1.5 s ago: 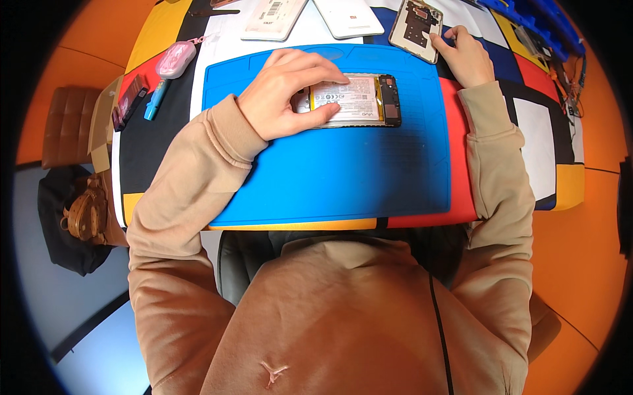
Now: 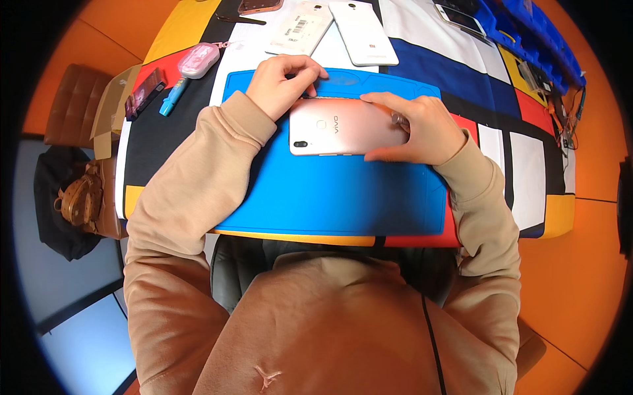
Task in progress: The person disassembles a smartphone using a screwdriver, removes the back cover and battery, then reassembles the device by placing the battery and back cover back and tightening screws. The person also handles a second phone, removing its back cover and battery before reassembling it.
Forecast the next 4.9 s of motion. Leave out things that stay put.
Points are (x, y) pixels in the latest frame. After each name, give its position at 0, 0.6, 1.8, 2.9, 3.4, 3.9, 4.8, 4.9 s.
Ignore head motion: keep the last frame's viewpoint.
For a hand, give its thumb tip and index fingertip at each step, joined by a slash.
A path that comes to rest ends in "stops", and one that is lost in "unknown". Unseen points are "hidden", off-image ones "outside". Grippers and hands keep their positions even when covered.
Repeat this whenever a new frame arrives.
rose-gold vivo back cover / phone: (348, 126) (354, 126) (382, 95) (401, 51) (402, 49) (404, 50) (411, 53) (411, 53)
white back cover with barcode: (301, 30) (301, 30) (301, 30) (302, 26) (307, 20) (301, 25) (345, 84) (352, 89)
gray precision screwdriver: (399, 120) (419, 100) hidden (433, 75) (429, 73) (428, 73) (389, 138) (389, 138)
left hand: (316, 69)/(324, 77) (341, 127)/(337, 94) (312, 59)/(311, 47) (322, 43)/(283, 44) (324, 40)/(293, 33) (322, 19)/(304, 27) (350, 96)/(349, 70) (353, 112)/(355, 70)
right hand: (370, 154)/(369, 105) (395, 92)/(398, 88) (419, 81)/(420, 106) (407, 73)/(422, 52) (408, 67)/(425, 51) (411, 67)/(428, 53) (353, 163)/(379, 85) (353, 164)/(374, 91)

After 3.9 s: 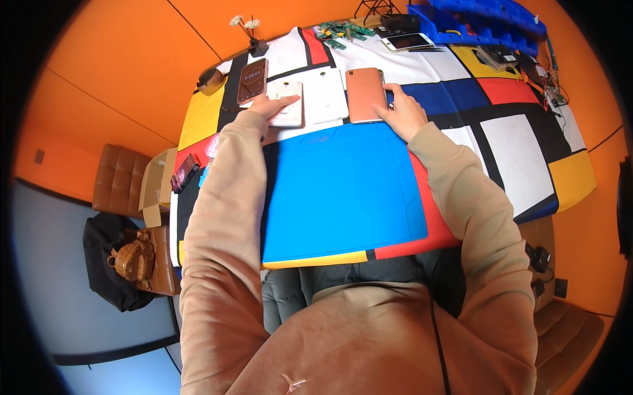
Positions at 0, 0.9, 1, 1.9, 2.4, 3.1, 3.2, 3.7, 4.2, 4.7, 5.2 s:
rose-gold vivo back cover / phone: (366, 95) (353, 97) stops
white back cover with barcode: (285, 103) (309, 141) (313, 143) (332, 131) (322, 137) (323, 133) (323, 132) (325, 131) (332, 124) (326, 131) (324, 135)
phone body with black battery: hidden hidden (308, 152) (321, 145) (317, 151) (319, 144) (319, 144) (325, 142) (323, 144) stops
gray precision screwdriver: (391, 106) (359, 172) (360, 172) (365, 172) (367, 173) (365, 171) (366, 171) hidden hidden hidden hidden
left hand: (297, 93)/(290, 102) (318, 150)/(321, 130) (323, 161)/(324, 129) (322, 171)/(325, 129) (328, 173)/(328, 130) (322, 186)/(330, 127) (322, 187)/(330, 128) (323, 181)/(322, 126) (330, 174)/(324, 123) (330, 192)/(329, 128) (327, 187)/(326, 135)
right hand: (374, 107)/(386, 89) (339, 198)/(343, 134) (338, 199)/(340, 140) (354, 174)/(348, 151) (347, 184)/(347, 141) (346, 177)/(341, 142) (347, 178)/(342, 142) (343, 178)/(346, 150) (352, 171)/(348, 147) (354, 184)/(344, 140) (344, 184)/(349, 140)

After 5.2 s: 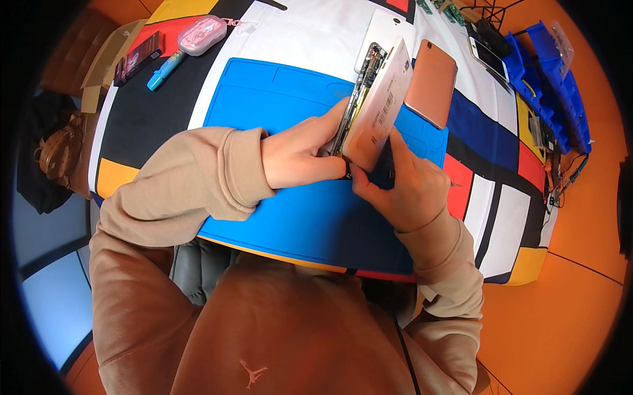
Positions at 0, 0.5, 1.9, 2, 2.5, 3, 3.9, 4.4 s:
white back cover with barcode: (379, 106) (379, 103) (400, 102) (400, 107) (412, 103) (390, 103) (392, 99) (379, 97)
phone body with black battery: (358, 104) (355, 102) (345, 106) (348, 108) (349, 118) (324, 126) (328, 123) (346, 172)
yellow phone battery: (355, 117) (353, 120) (379, 134) (382, 143) (406, 122) (389, 120) (391, 105) (382, 104)
left hand: (339, 170)/(367, 97) (339, 166)/(368, 96) (372, 140)/(370, 89) (373, 154)/(372, 90) (357, 112)/(366, 93) (345, 81)/(355, 97) (321, 71)/(339, 77) (362, 141)/(372, 114)
right hand: (353, 169)/(394, 125) (361, 159)/(389, 129) (355, 183)/(375, 151) (355, 182)/(373, 149) (396, 144)/(389, 133) (383, 140)/(383, 144) (401, 124)/(397, 127) (417, 125)/(427, 112)

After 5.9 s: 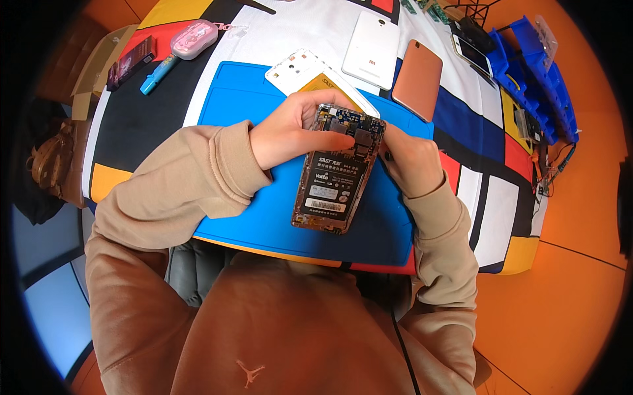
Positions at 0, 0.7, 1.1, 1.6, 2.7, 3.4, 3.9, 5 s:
white back cover with barcode: (316, 84) (373, 80) (359, 62) (353, 59) (332, 50) stops
yellow phone battery: (324, 86) (377, 78) (358, 64) (353, 61) (330, 51) stops
gray precision screwdriver: (388, 155) (428, 138) (403, 135) hidden hidden hidden hidden (427, 127)
right hand: (376, 139)/(378, 130) (407, 117)/(415, 112) (397, 115)/(393, 102) (401, 126)/(388, 107) (387, 137)/(358, 99) (386, 139)/(362, 98) (387, 135)/(366, 101) (424, 108)/(406, 113)

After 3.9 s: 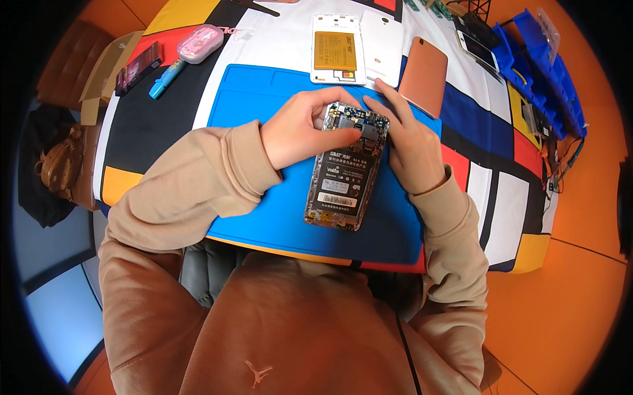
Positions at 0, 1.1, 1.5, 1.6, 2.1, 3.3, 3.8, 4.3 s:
phone body with black battery: (345, 168) (339, 177) (339, 178) (337, 182) (334, 194) stops
gray precision screwdriver: hidden (434, 123) (432, 127) (428, 128) (420, 136) (410, 140) stops
left hand: (356, 142)/(363, 117) (341, 151)/(349, 118) (339, 153)/(349, 120) (337, 157)/(350, 124) (337, 169)/(351, 135) stops
right hand: (395, 133)/(373, 100) (431, 105)/(413, 110) (432, 106)/(416, 102) (424, 108)/(422, 93) (405, 118)/(446, 83) (401, 133)/(422, 127) stops

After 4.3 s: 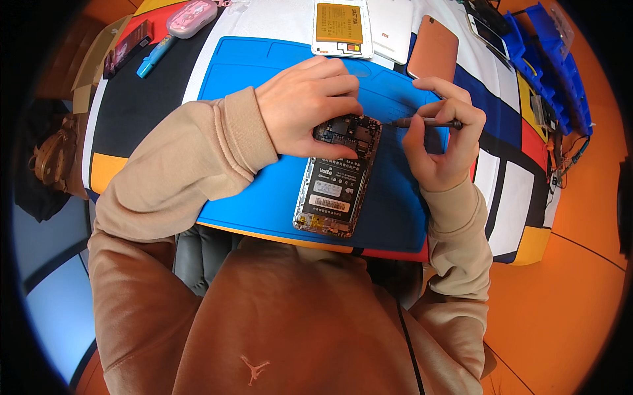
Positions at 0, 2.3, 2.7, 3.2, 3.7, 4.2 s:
gray precision screwdriver: (423, 122) (436, 124) (432, 134) (424, 133) stops
right hand: (411, 116)/(436, 108) (433, 122)/(465, 123) (419, 132)/(450, 128) (414, 129)/(443, 128) (414, 130)/(443, 129) (410, 116)/(434, 119)

